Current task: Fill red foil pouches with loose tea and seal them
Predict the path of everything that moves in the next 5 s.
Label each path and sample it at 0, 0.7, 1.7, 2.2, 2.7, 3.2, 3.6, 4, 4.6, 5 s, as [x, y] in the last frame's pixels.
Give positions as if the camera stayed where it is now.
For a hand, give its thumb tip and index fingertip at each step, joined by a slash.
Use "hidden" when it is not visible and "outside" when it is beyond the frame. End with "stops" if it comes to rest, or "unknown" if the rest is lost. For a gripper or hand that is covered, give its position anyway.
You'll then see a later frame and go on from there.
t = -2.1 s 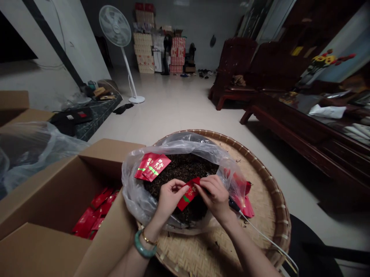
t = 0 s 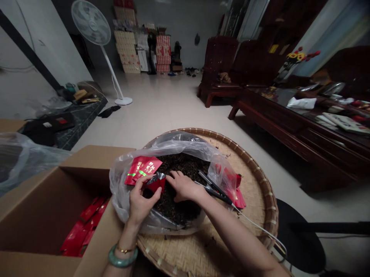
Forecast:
red foil pouch: [155, 184] [155, 185] [154, 184] [163, 184] [164, 185] [165, 185] [165, 185] [167, 187] stops
handful of loose tea: hidden hidden [179, 176] [182, 177] [183, 175] [187, 175] [188, 176] [186, 178] stops
left hand: [158, 187]/[153, 177] [159, 186]/[154, 177] [158, 186]/[152, 178] [166, 188]/[161, 178] [166, 189]/[162, 178] [166, 189]/[162, 179] [167, 190]/[163, 179] [168, 191]/[164, 180] stops
right hand: [176, 201]/[163, 179] [172, 194]/[164, 180] [175, 181]/[172, 173] [189, 165]/[182, 164] [189, 164]/[182, 162] [188, 167]/[183, 163] [189, 167]/[185, 161] [189, 168]/[184, 164] [189, 167]/[185, 163] [194, 166]/[187, 165]

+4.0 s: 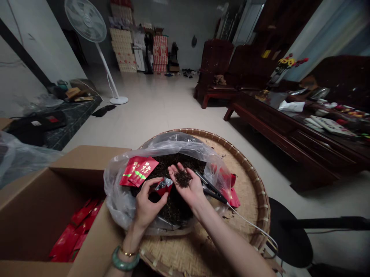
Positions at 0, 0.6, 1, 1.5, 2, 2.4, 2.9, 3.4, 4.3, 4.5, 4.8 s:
handful of loose tea: [183, 178] [185, 180] [185, 180] [183, 181] [181, 170] [175, 169] [172, 173] [170, 176] hidden hidden hidden
left hand: [164, 191]/[160, 181] [164, 191]/[159, 181] [166, 192]/[162, 180] [170, 193]/[175, 182] [170, 186]/[172, 187] [168, 187]/[170, 185] [167, 185]/[169, 185] stops
right hand: [186, 169]/[181, 164] [186, 167]/[182, 163] [190, 166]/[183, 165] [186, 169]/[181, 167] [189, 155]/[181, 155] [180, 159]/[176, 155] [176, 171]/[171, 160] [175, 179]/[164, 167] [175, 184]/[164, 176] [176, 181]/[165, 182] [175, 180]/[165, 177]

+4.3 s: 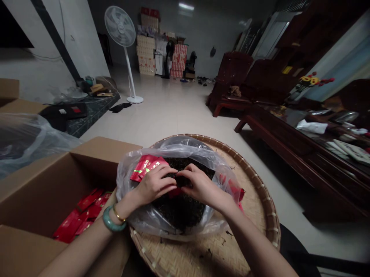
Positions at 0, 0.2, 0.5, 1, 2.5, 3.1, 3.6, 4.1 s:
left hand: [174, 186]/[175, 184] [174, 186]/[176, 185] [176, 187]/[177, 185] [176, 186]/[178, 184] [178, 188]/[181, 187] [177, 188]/[180, 187] [173, 193]/[177, 191] [174, 198]/[175, 197]
right hand: [185, 187]/[175, 178] [186, 185]/[176, 183] [186, 183]/[176, 178] [188, 176]/[182, 170] [183, 183]/[179, 183] [187, 187]/[182, 184] [195, 194]/[185, 189] [181, 197]/[181, 192]

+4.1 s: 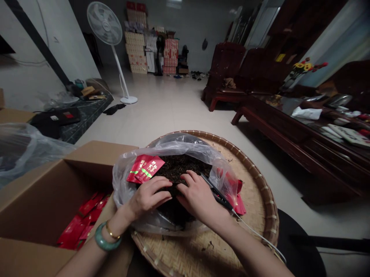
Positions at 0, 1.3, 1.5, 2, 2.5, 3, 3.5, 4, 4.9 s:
red foil pouch: [174, 195] [180, 199] [182, 199] [178, 195] [180, 200] [182, 200] [184, 203] stops
black corded heat sealer: [218, 193] [218, 193] [218, 193] [214, 191] [214, 190] [209, 189] [202, 192] [202, 190] [223, 198]
left hand: [170, 196]/[171, 195] [184, 185]/[184, 192] [185, 186]/[186, 191] [188, 189]/[185, 185] [192, 197]/[189, 192] [194, 201]/[191, 196] [193, 204]/[191, 199] [193, 204]/[190, 199] [193, 195]/[191, 192]
right hand: [178, 194]/[178, 190] [186, 185]/[190, 189] [186, 185]/[191, 190] [203, 190]/[204, 176] [206, 195]/[203, 181] [201, 196]/[198, 182] [196, 196]/[193, 185] [195, 194]/[192, 186] [191, 190]/[192, 198]

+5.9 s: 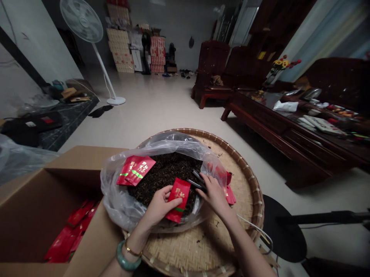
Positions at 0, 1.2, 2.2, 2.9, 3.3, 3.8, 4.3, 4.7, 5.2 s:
red foil pouch: [140, 171] [140, 171] [140, 168] [173, 190] [174, 192] [170, 190] [173, 191] [170, 192] [169, 196]
left hand: [184, 200]/[181, 191] [185, 203]/[182, 192] [139, 173]/[137, 164] [174, 193]/[171, 190] [173, 193]/[170, 190] [169, 191]/[164, 187] [165, 188]/[169, 185] [162, 194]/[160, 181] [165, 201]/[169, 187]
right hand: [199, 188]/[199, 174] [190, 184]/[188, 184] [189, 187]/[184, 191] [184, 183]/[180, 172] [184, 183]/[181, 171] [184, 182]/[182, 184] [177, 192]/[173, 189] [177, 193]/[166, 196] [171, 193]/[165, 205]

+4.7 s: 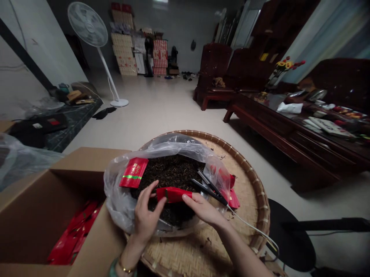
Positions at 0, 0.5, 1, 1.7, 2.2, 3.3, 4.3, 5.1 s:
red foil pouch: [173, 195] [172, 199] [151, 193] [146, 190] [147, 189] [155, 191] [160, 192] [165, 185]
handful of loose tea: hidden hidden hidden [166, 183] [175, 178] [181, 176] [183, 184] [188, 176]
left hand: [165, 197]/[163, 184] [168, 204]/[172, 189] [154, 197]/[150, 186] [150, 193]/[143, 184] [151, 193]/[145, 184] [158, 194]/[155, 185] [160, 196]/[158, 184] [167, 191]/[171, 187]
right hand: [181, 196]/[169, 199] [174, 197]/[168, 208] [173, 184]/[171, 172] [164, 191]/[159, 182] [175, 171]/[171, 166] [184, 167]/[177, 162] [183, 172]/[181, 172] [192, 164]/[187, 162]

